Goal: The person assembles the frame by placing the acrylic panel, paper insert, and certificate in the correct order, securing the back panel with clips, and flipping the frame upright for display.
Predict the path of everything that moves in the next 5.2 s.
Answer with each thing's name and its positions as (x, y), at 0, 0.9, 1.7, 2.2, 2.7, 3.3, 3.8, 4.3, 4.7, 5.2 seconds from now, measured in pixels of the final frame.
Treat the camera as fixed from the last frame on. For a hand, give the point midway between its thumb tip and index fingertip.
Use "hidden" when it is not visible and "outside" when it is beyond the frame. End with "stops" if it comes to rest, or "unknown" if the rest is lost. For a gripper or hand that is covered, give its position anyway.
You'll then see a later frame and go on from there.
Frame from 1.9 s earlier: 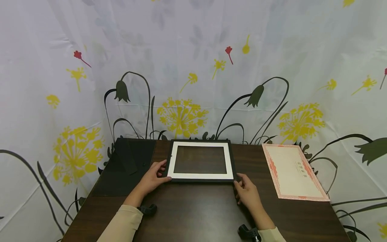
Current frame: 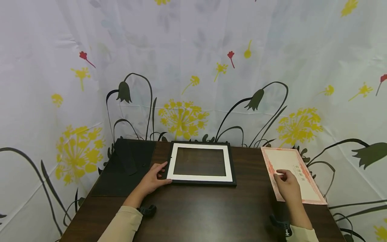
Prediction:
black picture frame: (201, 163) (201, 163) (201, 163) (201, 163) (201, 163) (201, 163) (203, 164) (209, 171) (212, 176) (212, 176)
white paper mat border: (201, 162) (201, 162) (201, 162) (201, 162) (201, 162) (201, 162) (203, 163) (209, 170) (212, 175) (212, 175)
red-bordered certificate: (291, 174) (291, 174) (290, 174) (290, 174) (290, 173) (292, 172) (292, 166) (283, 160) (268, 157) (262, 158)
left hand: (163, 170) (163, 170) (163, 170) (163, 170) (163, 169) (162, 169) (165, 170) (170, 177) (172, 182) (172, 182)
right hand: (268, 171) (302, 187) (303, 198) (303, 198) (306, 194) (310, 189) (310, 184) (302, 174) (291, 169) (284, 167)

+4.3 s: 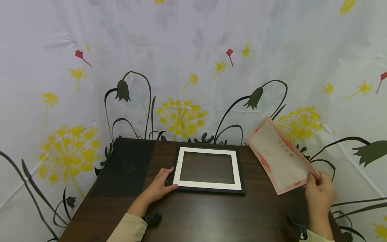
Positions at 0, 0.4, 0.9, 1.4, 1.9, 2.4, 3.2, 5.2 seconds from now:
red-bordered certificate: (282, 157) (267, 155) (261, 156) (251, 157) (242, 159) (232, 162) (229, 159) (212, 168)
right hand: (301, 172) (290, 167) (283, 165) (273, 163) (263, 164) (256, 166) (256, 162) (233, 173)

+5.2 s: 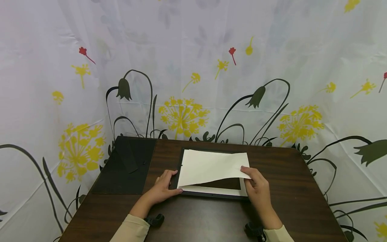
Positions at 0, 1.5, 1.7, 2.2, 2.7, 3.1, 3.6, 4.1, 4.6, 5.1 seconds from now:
left hand: (173, 180) (173, 180) (173, 179) (173, 179) (172, 177) (173, 177) (169, 181) (138, 178) (101, 180) (97, 191)

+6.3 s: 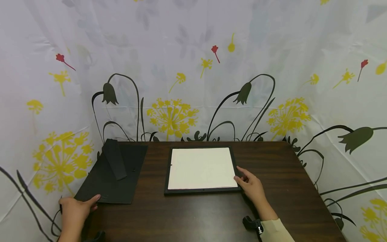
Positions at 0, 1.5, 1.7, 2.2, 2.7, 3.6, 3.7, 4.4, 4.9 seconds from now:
black back panel with stand: hidden (110, 167) (110, 165) (110, 165) (126, 168) (161, 168) (164, 168) (175, 169) (181, 167)

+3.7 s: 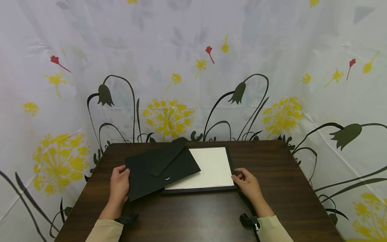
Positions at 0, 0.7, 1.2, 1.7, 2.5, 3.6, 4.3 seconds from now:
black back panel with stand: (161, 169) (171, 169) (177, 167) (184, 165) (191, 164) (197, 162) (204, 163)
left hand: (120, 166) (133, 163) (140, 160) (148, 157) (156, 155) (163, 153) (171, 154)

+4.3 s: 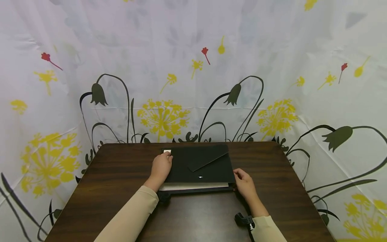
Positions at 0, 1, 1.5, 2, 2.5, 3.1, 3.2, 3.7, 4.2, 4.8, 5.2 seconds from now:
left hand: (166, 154) (157, 163) (155, 179) (155, 180) (155, 179) (155, 179) (155, 179) (155, 177) (155, 176) (152, 174) (153, 178)

